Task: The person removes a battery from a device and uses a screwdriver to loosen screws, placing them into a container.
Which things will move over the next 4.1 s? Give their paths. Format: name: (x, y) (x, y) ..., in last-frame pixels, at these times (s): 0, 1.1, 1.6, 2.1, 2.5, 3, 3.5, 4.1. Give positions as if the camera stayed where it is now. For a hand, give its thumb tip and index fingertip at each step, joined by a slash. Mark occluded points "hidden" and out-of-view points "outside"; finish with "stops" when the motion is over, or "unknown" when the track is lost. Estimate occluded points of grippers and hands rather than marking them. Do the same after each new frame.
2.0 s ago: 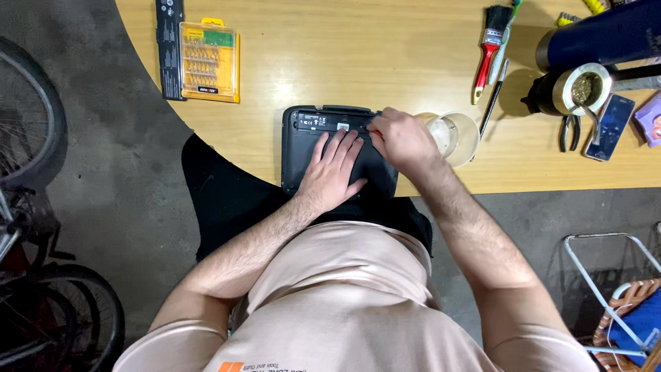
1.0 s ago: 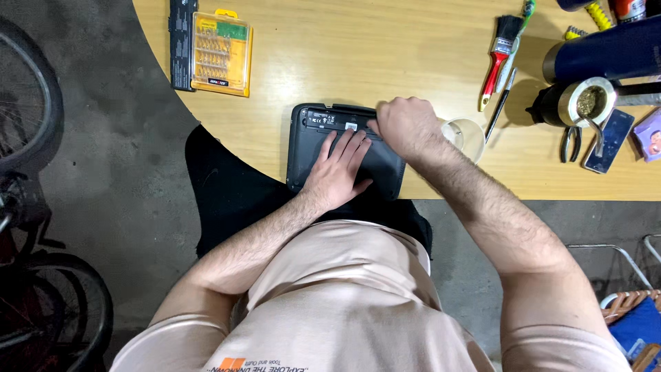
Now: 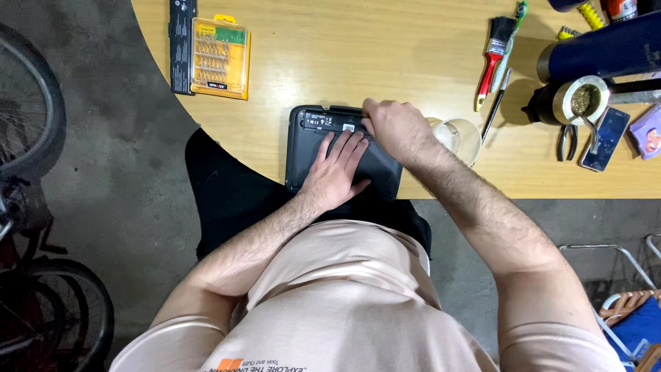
red and orange screwdriver: (372, 125) (369, 124) (388, 128) (422, 164) (478, 167) (478, 169) (476, 172) (407, 153)
left hand: (368, 183)/(366, 141) (366, 183)/(366, 141) (367, 183)/(366, 141) (367, 177)/(367, 140) (368, 176)/(368, 141) (368, 177)/(368, 141) (368, 177)/(368, 142) (348, 161)/(348, 145)
right hand: (369, 123)/(370, 117) (362, 125)/(359, 119) (385, 131)/(382, 119) (419, 166)/(425, 145) (471, 155)/(471, 153) (471, 155)/(469, 151) (464, 160)/(470, 146) (395, 156)/(402, 135)

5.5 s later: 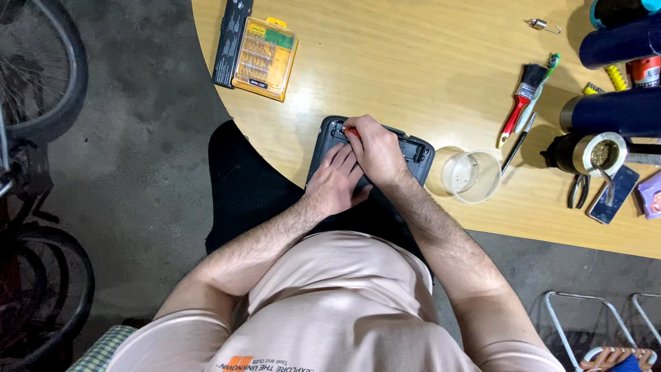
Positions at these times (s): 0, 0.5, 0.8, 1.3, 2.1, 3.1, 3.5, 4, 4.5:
red and orange screwdriver: (351, 133) (350, 133) (348, 130) (349, 128) (350, 129) (340, 129) stops
right hand: (349, 134)/(346, 127) (348, 134)/(345, 128) (346, 131)/(344, 121) (346, 122)/(356, 124) (345, 123)/(364, 126) (337, 127)/(337, 124) (338, 129)/(339, 129) (336, 126)/(335, 123) (335, 130)/(330, 117)

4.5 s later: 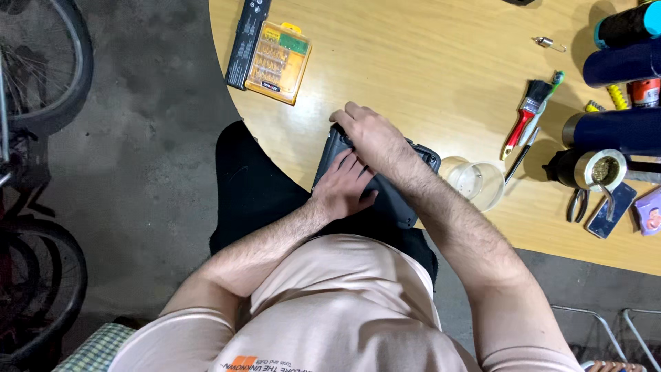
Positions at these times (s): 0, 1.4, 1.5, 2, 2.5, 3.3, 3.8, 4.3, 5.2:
red and orange screwdriver: (348, 133) (394, 153) (402, 164) (486, 202) (494, 202) (460, 237) (441, 232) (434, 231) (427, 232)
left hand: (378, 192)/(376, 168) (378, 191)/(380, 165) (375, 190)/(381, 164) (377, 188)/(384, 165) (377, 189)/(384, 166) (382, 215)/(395, 173) stops
right hand: (346, 135)/(342, 122) (384, 152)/(395, 145) (392, 163)/(403, 155) (488, 205)/(486, 190) (490, 196)/(495, 203) (457, 232)/(445, 220) (437, 232)/(440, 220) (426, 228)/(430, 225) (420, 227)/(425, 226)

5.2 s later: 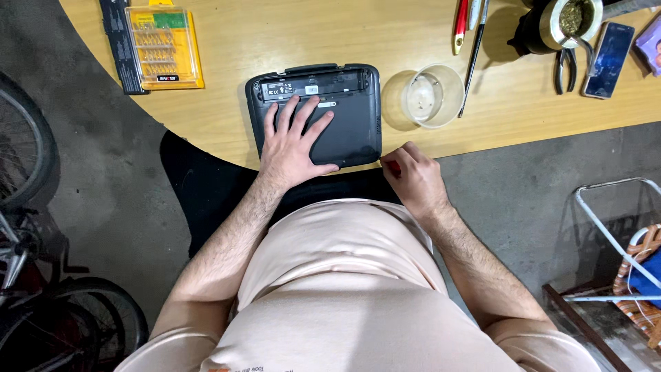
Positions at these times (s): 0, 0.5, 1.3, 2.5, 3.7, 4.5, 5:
right hand: (384, 164)/(388, 161) (385, 166)/(387, 163) (385, 167)/(390, 160) (385, 171)/(385, 165) (380, 164)/(374, 155) (383, 163)/(378, 158) (384, 165)/(382, 154)

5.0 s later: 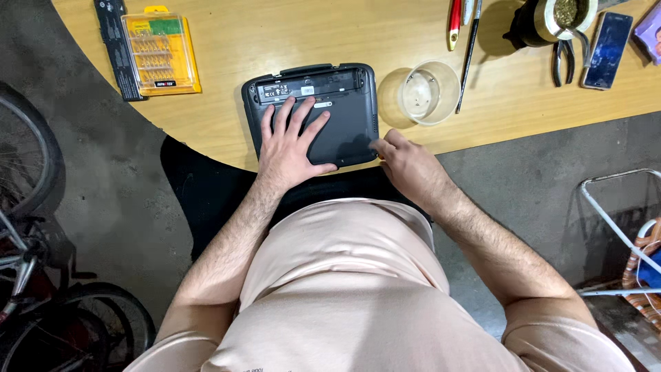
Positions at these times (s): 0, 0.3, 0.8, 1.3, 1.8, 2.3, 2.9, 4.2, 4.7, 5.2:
red and orange screwdriver: (385, 159) (384, 159) (385, 159) (386, 158) (386, 158) (389, 156) (388, 159) (395, 161) (431, 139) (464, 119)
right hand: (382, 163)/(380, 151) (379, 160)/(377, 149) (380, 168)/(381, 152) (382, 156)/(383, 144) (381, 159)/(374, 151) (387, 154)/(382, 148) (384, 159)/(379, 156) (388, 161)/(385, 155) (421, 135)/(429, 135) (450, 114)/(450, 111)

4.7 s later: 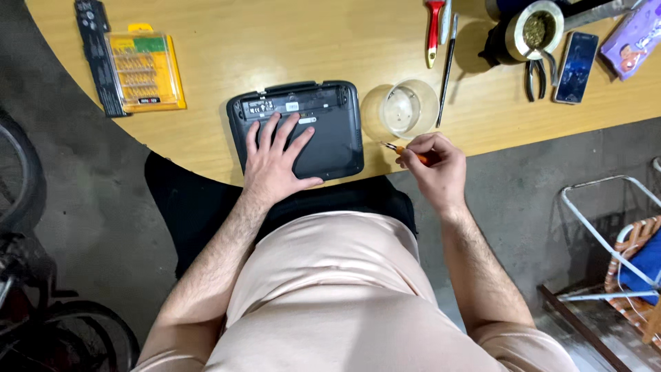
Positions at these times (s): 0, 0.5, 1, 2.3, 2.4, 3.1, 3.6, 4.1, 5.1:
small black laptop: (296, 135) (296, 135) (296, 135) (285, 127) (285, 128) (283, 133) stops
red and orange screwdriver: (411, 155) (442, 136) (438, 125) (364, 158) (362, 154) (351, 119) (350, 118) (343, 113) (342, 111)
left hand: (318, 181)/(314, 129) (319, 180)/(315, 128) (319, 180)/(314, 129) (316, 168)/(286, 121) (315, 173)/(285, 123) (327, 164)/(311, 113) (334, 182)/(332, 138) (334, 175)/(332, 133) (334, 170)/(332, 128)
right hand: (402, 152)/(409, 152) (429, 131)/(429, 128) (432, 121)/(431, 120) (354, 162)/(360, 147) (354, 158)/(359, 146) (342, 122)/(345, 115) (343, 120)/(345, 114) (338, 116)/(338, 109) (340, 115)/(335, 110)

